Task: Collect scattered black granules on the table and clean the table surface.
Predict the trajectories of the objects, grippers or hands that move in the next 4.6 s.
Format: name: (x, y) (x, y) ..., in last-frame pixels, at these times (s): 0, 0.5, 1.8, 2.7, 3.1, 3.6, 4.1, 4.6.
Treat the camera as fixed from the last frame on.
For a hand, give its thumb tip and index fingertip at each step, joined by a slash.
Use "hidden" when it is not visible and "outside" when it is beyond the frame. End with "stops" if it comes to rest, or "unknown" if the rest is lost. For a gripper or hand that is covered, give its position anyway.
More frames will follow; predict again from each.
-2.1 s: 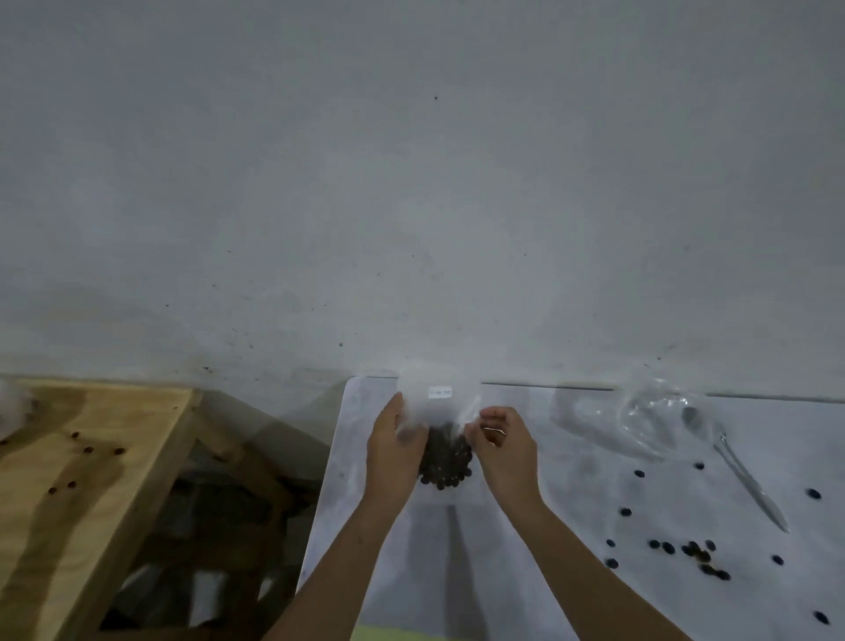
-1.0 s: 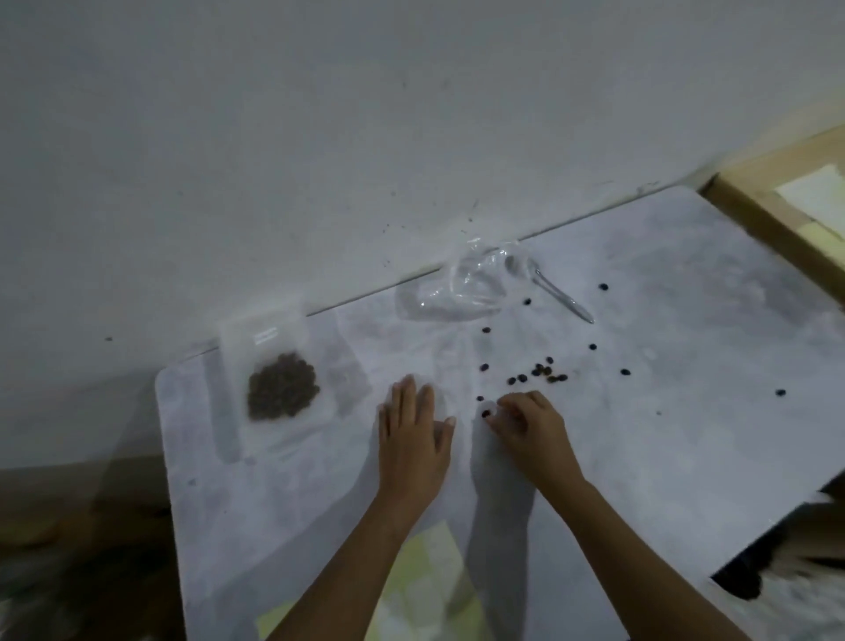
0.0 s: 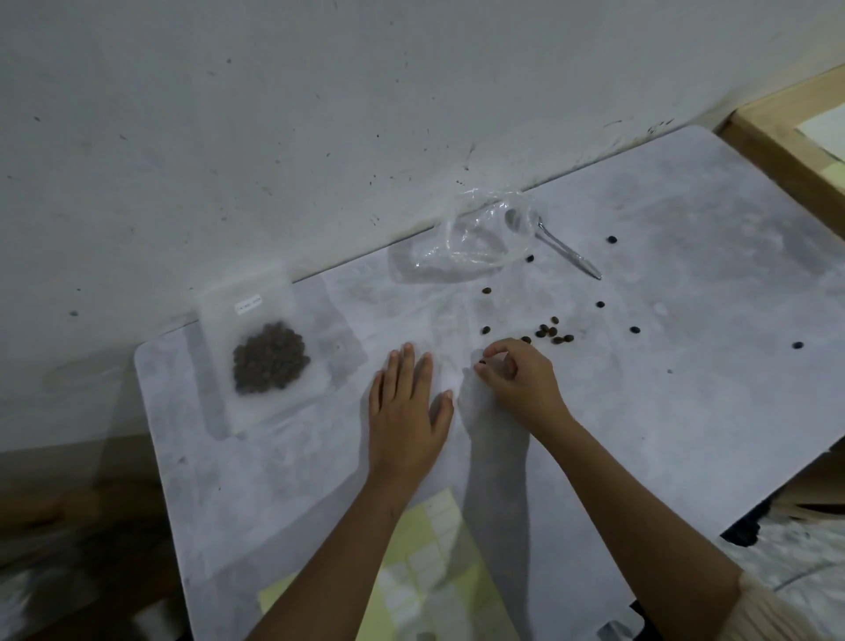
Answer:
bunch of coffee beans: (549, 332) (549, 332) (549, 332) (549, 332) (592, 347) (580, 342) (594, 342) (577, 328)
left hand: (442, 391)/(423, 354) (442, 391)/(424, 355) (458, 362)/(436, 336) (488, 350)/(464, 323) stops
right hand: (478, 362)/(483, 356) (479, 360)/(484, 367) (525, 314)/(520, 326) (543, 334)/(550, 334) (588, 330)/(590, 341) (550, 340)/(555, 338) (570, 320)/(569, 342) (549, 322)/(556, 321)

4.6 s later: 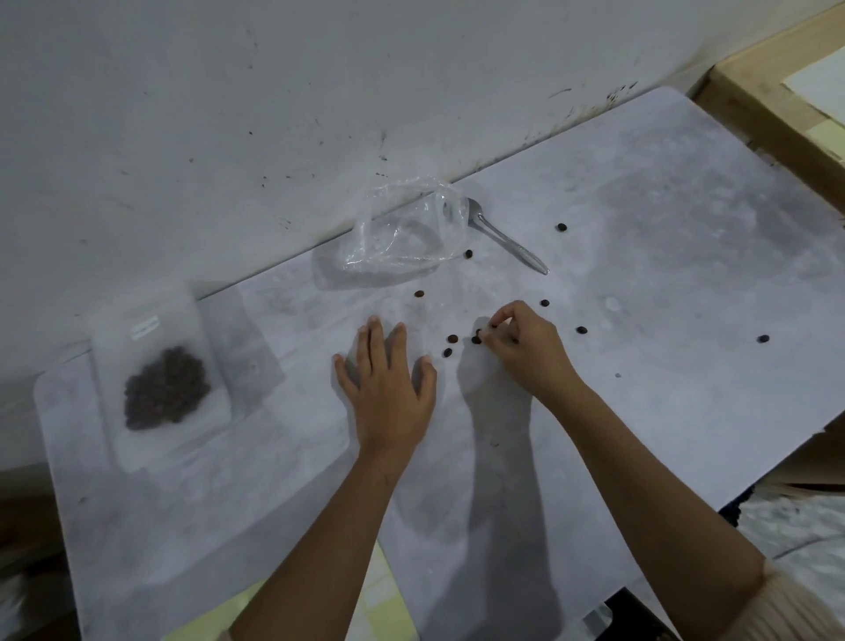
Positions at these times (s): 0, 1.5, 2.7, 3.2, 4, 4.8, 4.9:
bunch of coffee beans: (512, 333) (482, 323) (460, 349) (492, 425) (472, 416) (458, 288) (443, 291)
left hand: (422, 357)/(397, 328) (422, 358)/(397, 329) (412, 369)/(394, 331) (399, 412)/(389, 362) (397, 418)/(388, 372) (396, 340)/(377, 317) (396, 340)/(379, 317)
right hand: (483, 327)/(492, 325) (453, 316)/(459, 322) (434, 347)/(442, 345) (476, 402)/(456, 411) (440, 401)/(448, 422) (432, 289)/(438, 297) (421, 300)/(422, 293)

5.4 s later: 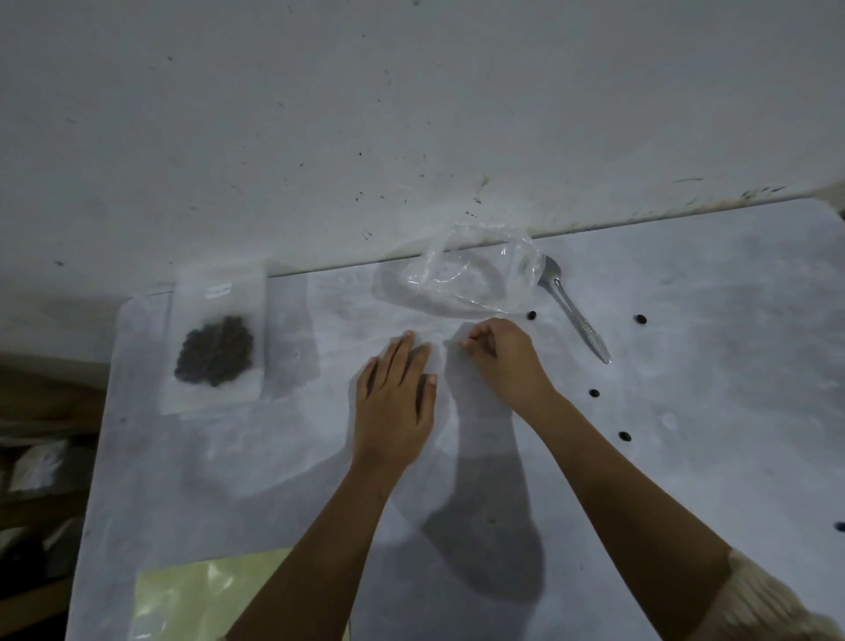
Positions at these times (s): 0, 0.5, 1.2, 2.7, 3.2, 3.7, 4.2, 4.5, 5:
bunch of coffee beans: (487, 345) (533, 375) (550, 326) (590, 346) (550, 305) (551, 294) (539, 295) (544, 299) (568, 428)
left hand: (427, 375)/(422, 345) (430, 373)/(422, 345) (450, 366)/(430, 337) (452, 362)/(429, 337) (454, 362)/(430, 338) (453, 362)/(430, 339) (454, 363)/(430, 338) (452, 362)/(430, 338) (454, 369)/(434, 341)
right hand: (466, 338)/(469, 341) (532, 344)/(530, 352) (527, 314)/(534, 312) (582, 331)/(593, 334) (536, 290)/(519, 294) (534, 283)/(536, 278) (523, 286)/(524, 287) (525, 287)/(525, 295) (562, 413)/(572, 417)

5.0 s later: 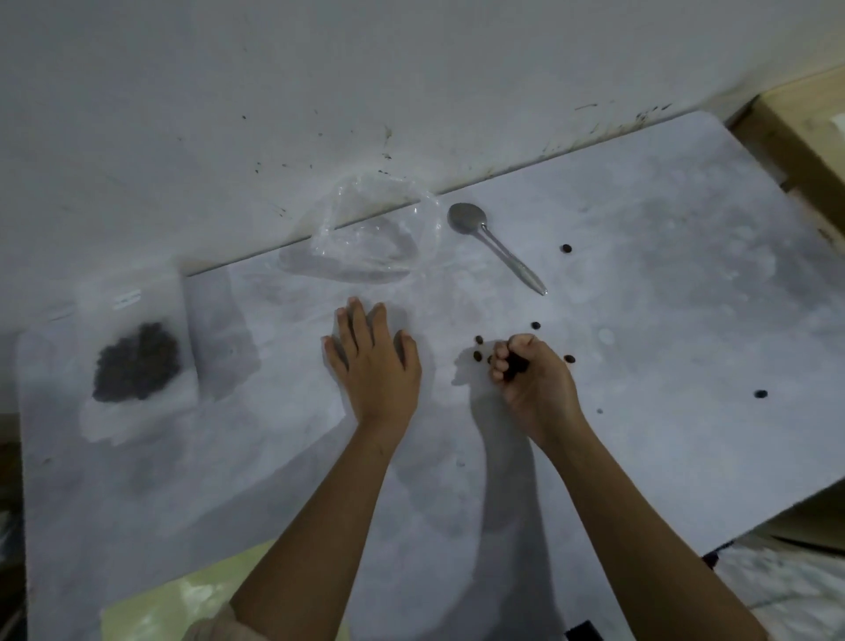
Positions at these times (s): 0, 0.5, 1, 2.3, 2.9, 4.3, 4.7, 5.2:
bunch of coffee beans: (515, 363) (529, 385) (516, 362) (513, 365) (532, 381) (536, 387) (513, 347) (507, 352)
left hand: (399, 333)/(376, 311) (402, 352)/(387, 325) (404, 353)/(389, 326) (433, 366)/(407, 321) stops
right hand: (509, 351)/(516, 351) (520, 342)/(508, 379) (488, 356)/(491, 354) (495, 346)/(495, 369) (523, 356)/(502, 359) (524, 355)/(517, 361) (479, 342)/(487, 333) (492, 336)/(494, 343)

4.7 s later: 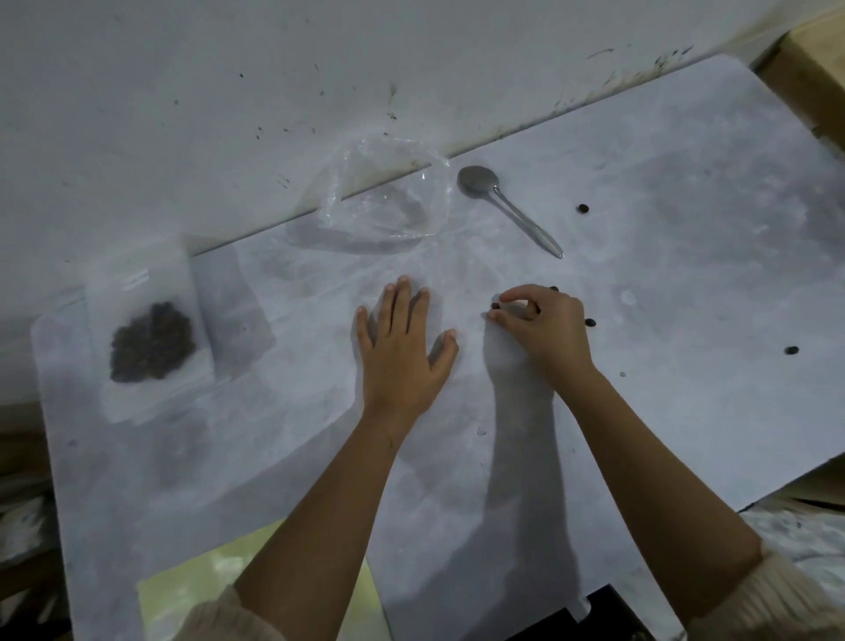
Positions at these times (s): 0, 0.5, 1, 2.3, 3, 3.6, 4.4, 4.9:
bunch of coffee beans: (531, 311) (524, 316) (631, 376) (645, 333) (600, 284) (577, 287) (640, 231) (638, 210)
left hand: (446, 329)/(420, 292) (446, 329)/(420, 291) (478, 329)/(449, 288) (525, 313)/(483, 276) (520, 299)/(481, 271) (521, 299)/(480, 271) (519, 287)/(481, 267) (517, 288)/(481, 268)
right hand: (495, 308)/(502, 299) (508, 301)/(510, 308) (633, 357)/(628, 362) (635, 308)/(633, 326) (565, 281)/(561, 282) (556, 282)/(557, 290) (628, 214)/(627, 208) (614, 191)/(607, 203)

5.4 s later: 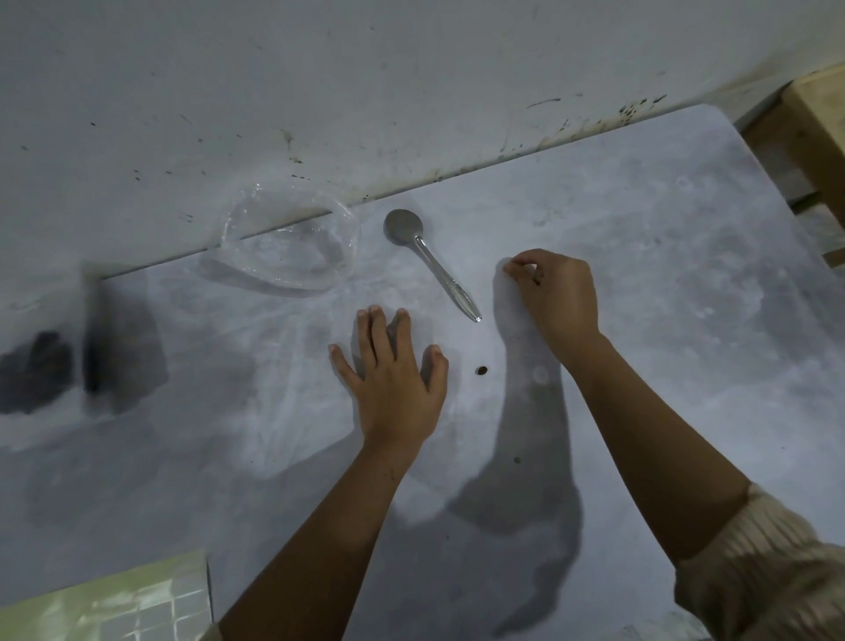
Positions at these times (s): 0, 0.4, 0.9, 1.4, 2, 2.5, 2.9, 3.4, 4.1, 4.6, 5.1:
bunch of coffee beans: (537, 275) (558, 328) (524, 418) (517, 388) (560, 462) (719, 530) (767, 503) (754, 495) (745, 484) (738, 491) (589, 421)
left hand: (428, 348)/(397, 317) (429, 347)/(396, 309) (418, 396)/(403, 345) (414, 404)/(403, 352) (424, 402)/(407, 350) (563, 429)/(554, 371) (604, 422)/(590, 368) (605, 423)/(589, 368) (605, 422)/(589, 368) (604, 422)/(590, 367) (447, 361)/(459, 348)
right hand: (515, 264)/(510, 268) (556, 316)/(555, 326) (514, 365)/(500, 393) (474, 371)/(481, 362) (556, 436)/(564, 460) (727, 488)/(716, 501) (751, 464)/(734, 488) (758, 473)/(739, 455) (707, 446)/(718, 447) (735, 459)/(720, 458) (575, 394)/(569, 401)

